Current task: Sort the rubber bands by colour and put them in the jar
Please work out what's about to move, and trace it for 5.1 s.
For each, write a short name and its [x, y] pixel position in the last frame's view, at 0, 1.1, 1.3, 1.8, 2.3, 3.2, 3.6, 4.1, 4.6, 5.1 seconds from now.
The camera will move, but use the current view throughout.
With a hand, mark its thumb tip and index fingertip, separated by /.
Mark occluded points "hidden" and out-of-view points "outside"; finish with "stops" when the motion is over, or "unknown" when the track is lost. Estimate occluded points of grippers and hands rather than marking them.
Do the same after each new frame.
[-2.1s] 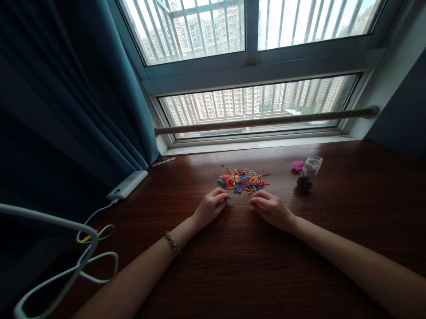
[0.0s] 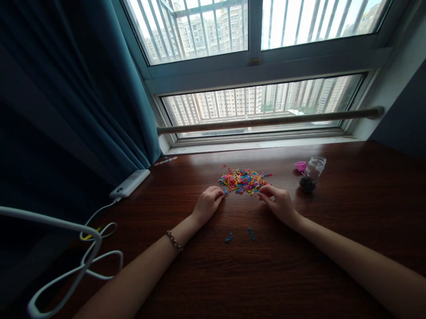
blue rubber band: [258, 193] [250, 213] [248, 239] [252, 251] stops
blue rubber band: hidden hidden hidden hidden hidden [225, 193] [224, 195] [247, 228] hidden hidden
blue rubber band: hidden hidden hidden hidden hidden hidden hidden [262, 187] [244, 246] [244, 246]
left hand: [222, 196]/[225, 196] [222, 194]/[222, 196] [222, 194]/[224, 195] [245, 224]/[245, 224] [217, 191]/[215, 183] [222, 194]/[225, 195] [222, 194]/[222, 197] [246, 229]/[248, 230] [228, 198]/[228, 189] [228, 198]/[226, 188]
right hand: [260, 194]/[260, 196] [255, 214]/[252, 216] [252, 234]/[249, 232] [258, 203]/[251, 205] [261, 194]/[256, 196] [265, 191]/[261, 188] [268, 188]/[267, 190] [266, 187]/[262, 188] [255, 209]/[246, 202] [265, 185]/[261, 180]

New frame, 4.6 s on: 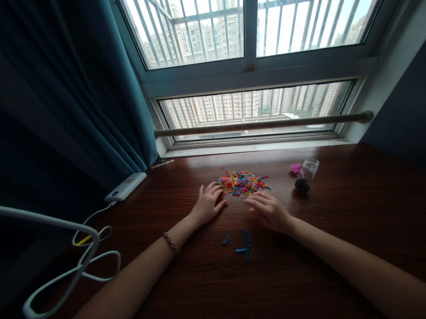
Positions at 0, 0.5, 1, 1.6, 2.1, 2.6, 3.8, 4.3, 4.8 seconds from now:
blue rubber band: hidden hidden hidden [269, 184] [269, 184] [259, 187] [225, 271] stops
blue rubber band: hidden hidden hidden hidden [214, 190] [217, 191] [238, 220] stops
left hand: [225, 201]/[226, 192] [226, 201]/[223, 191] [217, 197]/[218, 195] [212, 193]/[216, 191] [213, 190]/[211, 192] [216, 192]/[217, 193] [221, 200]/[223, 193] [226, 201]/[225, 189] [222, 197]/[215, 188]
right hand: [252, 211]/[243, 204] [262, 187]/[258, 183] [266, 185]/[261, 184] [271, 182]/[267, 180] [271, 182]/[267, 181] [264, 189]/[259, 190] [268, 185]/[266, 183] [269, 184]/[265, 182] [267, 186]/[262, 182]

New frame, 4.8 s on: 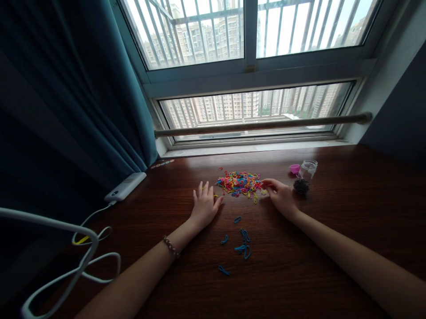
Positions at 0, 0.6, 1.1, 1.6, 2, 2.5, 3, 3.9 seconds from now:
left hand: [222, 197]/[215, 188] [220, 186]/[221, 186] [220, 185]/[221, 185] [218, 185]/[217, 185] [219, 186]/[216, 188] [223, 187]/[218, 191] [215, 179]/[214, 183] [246, 206]/[247, 204]
right hand: [267, 186]/[261, 183] [253, 191]/[247, 190] [246, 189]/[239, 184] [251, 184]/[247, 183] [252, 181]/[247, 181] [253, 179]/[249, 179] [254, 180]/[249, 180] [249, 185]/[243, 179]

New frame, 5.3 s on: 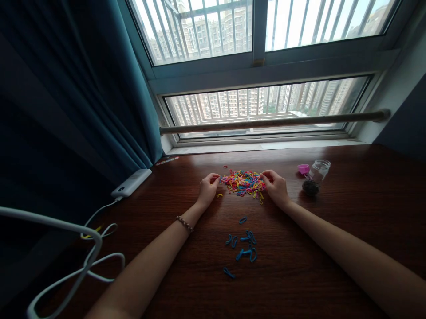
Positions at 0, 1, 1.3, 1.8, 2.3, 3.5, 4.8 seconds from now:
right hand: [262, 175]/[261, 176] [259, 177]/[257, 177] [261, 176]/[257, 175] [262, 175]/[258, 177] [259, 175]/[256, 178] [255, 187]/[251, 187] [261, 180]/[259, 180]

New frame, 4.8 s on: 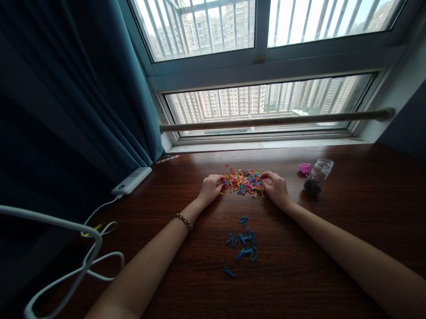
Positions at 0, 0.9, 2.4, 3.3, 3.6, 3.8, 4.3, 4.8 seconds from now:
blue rubber band: hidden hidden hidden [222, 179] [255, 204] hidden hidden hidden
left hand: [224, 184]/[226, 180] [221, 179]/[221, 179] [223, 180]/[222, 182] [218, 179]/[222, 178] [251, 204]/[251, 204] [254, 212]/[251, 214] [225, 185]/[233, 182] [226, 184]/[228, 183]
right hand: [262, 179]/[260, 179] [262, 178]/[261, 175] [253, 187]/[246, 186] [262, 179]/[256, 176] [261, 178]/[259, 178] [261, 177]/[259, 179] [245, 201]/[237, 197] [245, 198]/[243, 198]

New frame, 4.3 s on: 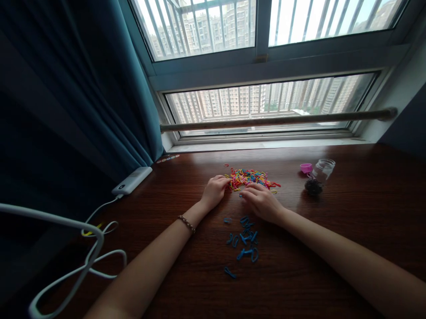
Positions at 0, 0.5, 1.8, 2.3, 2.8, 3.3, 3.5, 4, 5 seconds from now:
blue rubber band: hidden hidden [243, 199] [245, 268] stops
left hand: [226, 185]/[233, 181] [226, 184]/[229, 183] [226, 180]/[226, 181] [250, 203]/[251, 203] [244, 196]/[252, 191] [242, 195]/[250, 191] [238, 191]/[240, 191] [235, 188]/[235, 184] [233, 185]/[235, 184]
right hand: [246, 201]/[238, 197] [246, 198]/[243, 198] [247, 198]/[242, 199] [264, 177]/[261, 174] [263, 182]/[259, 178] [266, 177]/[261, 175] [262, 182]/[258, 182] stops

